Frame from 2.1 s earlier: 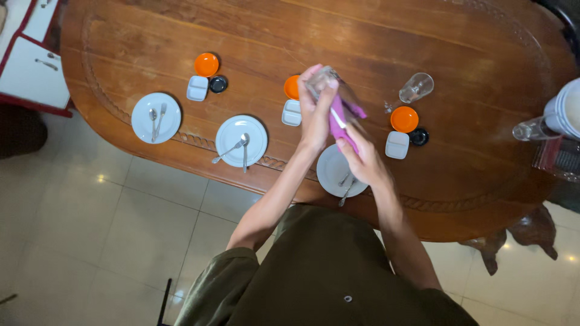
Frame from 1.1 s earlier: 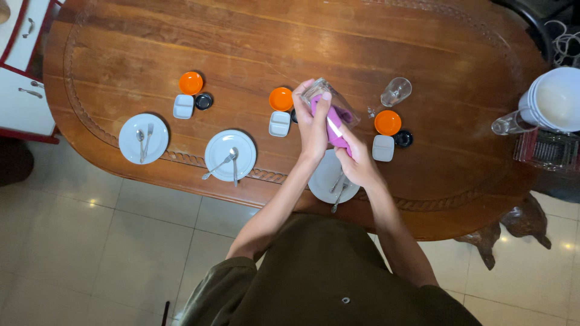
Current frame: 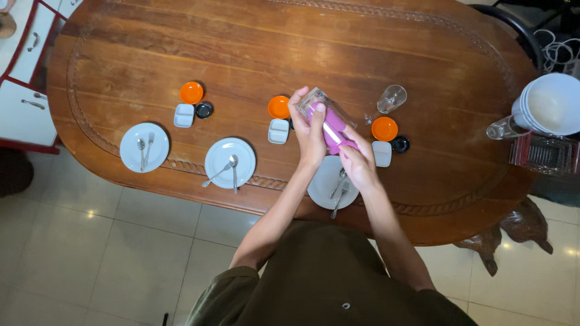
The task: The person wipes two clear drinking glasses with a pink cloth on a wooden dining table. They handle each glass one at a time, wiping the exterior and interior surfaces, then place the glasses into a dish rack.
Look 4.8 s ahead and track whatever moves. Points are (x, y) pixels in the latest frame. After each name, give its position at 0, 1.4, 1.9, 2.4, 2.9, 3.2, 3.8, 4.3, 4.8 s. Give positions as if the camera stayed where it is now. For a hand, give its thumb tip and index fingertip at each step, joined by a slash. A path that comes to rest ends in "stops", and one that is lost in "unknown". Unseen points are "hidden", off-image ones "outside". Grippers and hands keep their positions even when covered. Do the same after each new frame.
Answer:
clear drinking glass: (325, 114) (314, 125) (321, 120) (337, 110) (345, 111) (345, 111) (351, 120) (332, 119) (322, 115)
pink cloth: (333, 129) (318, 137) (334, 136) (345, 125) (354, 132) (358, 138) (363, 136) (335, 136) (344, 141)
left hand: (322, 106)/(306, 89) (314, 124)/(293, 108) (322, 127)/(298, 101) (342, 126)/(315, 89) (345, 134)/(329, 85) (347, 137)/(330, 87) (349, 144)/(332, 98) (330, 135)/(305, 99) (321, 133)/(301, 91)
right hand: (340, 147)/(336, 122) (329, 152)/(319, 129) (345, 143)/(340, 124) (351, 139)/(346, 112) (365, 151)/(359, 125) (375, 154)/(367, 129) (372, 145)/(366, 120) (345, 154)/(339, 129) (359, 149)/(352, 128)

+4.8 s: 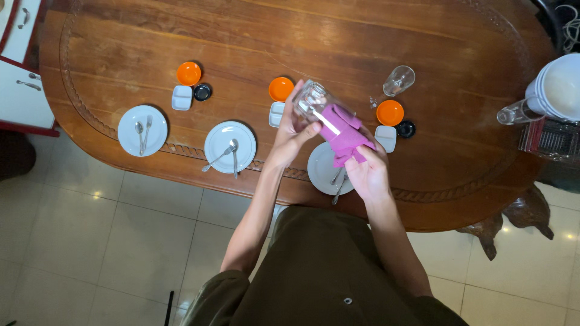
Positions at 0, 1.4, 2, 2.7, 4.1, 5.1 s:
clear drinking glass: (323, 107) (311, 103) (298, 105) (244, 101) (212, 130) (225, 143)
pink cloth: (345, 135) (328, 127) (311, 120) (314, 137) (276, 159) (270, 146)
left hand: (322, 127)/(301, 81) (304, 117)/(293, 94) (298, 117)/(277, 89) (220, 100)/(243, 96) (194, 122)/(204, 128) (204, 137)/(224, 140)
right hand: (360, 144)/(354, 121) (339, 149)/(339, 125) (322, 138)/(316, 112) (323, 153)/(315, 126) (260, 166)/(260, 154) (267, 164)/(270, 146)

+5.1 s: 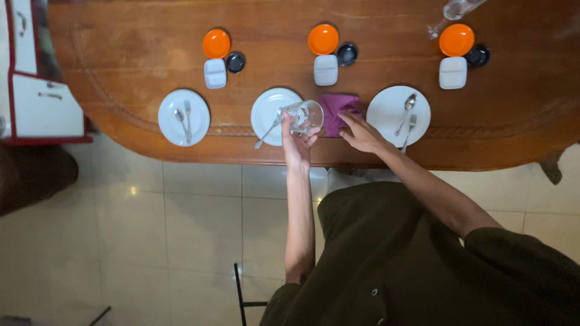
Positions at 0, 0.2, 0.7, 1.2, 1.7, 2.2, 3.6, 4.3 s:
clear drinking glass: (303, 118) (327, 115) (409, 130) (503, 139) (575, 135) outside outside outside
left hand: (283, 116)/(298, 115) (310, 114)/(319, 110) (403, 121)/(404, 116) (491, 136)/(506, 142) (556, 140)/(556, 137) outside outside outside
right hand: (342, 133)/(340, 112) (353, 135)/(355, 110) (429, 157)/(445, 115) (543, 170)/(578, 132) outside outside outside outside

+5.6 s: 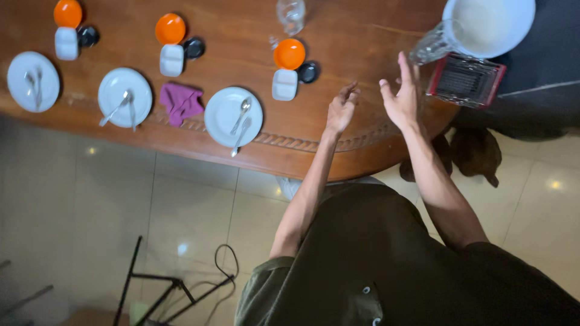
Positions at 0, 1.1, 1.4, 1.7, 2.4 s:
pink cloth: (180, 101) (180, 101) (180, 101) (166, 77) (170, 83)
left hand: (354, 94)/(353, 82) (209, 119)/(214, 109) (181, 102)/(173, 89) (180, 99)/(165, 77) (167, 94)/(169, 82)
right hand: (384, 82)/(402, 52) (228, 135)/(228, 113) (221, 131)/(222, 110) (226, 129)/(227, 110) (234, 122)/(236, 104)

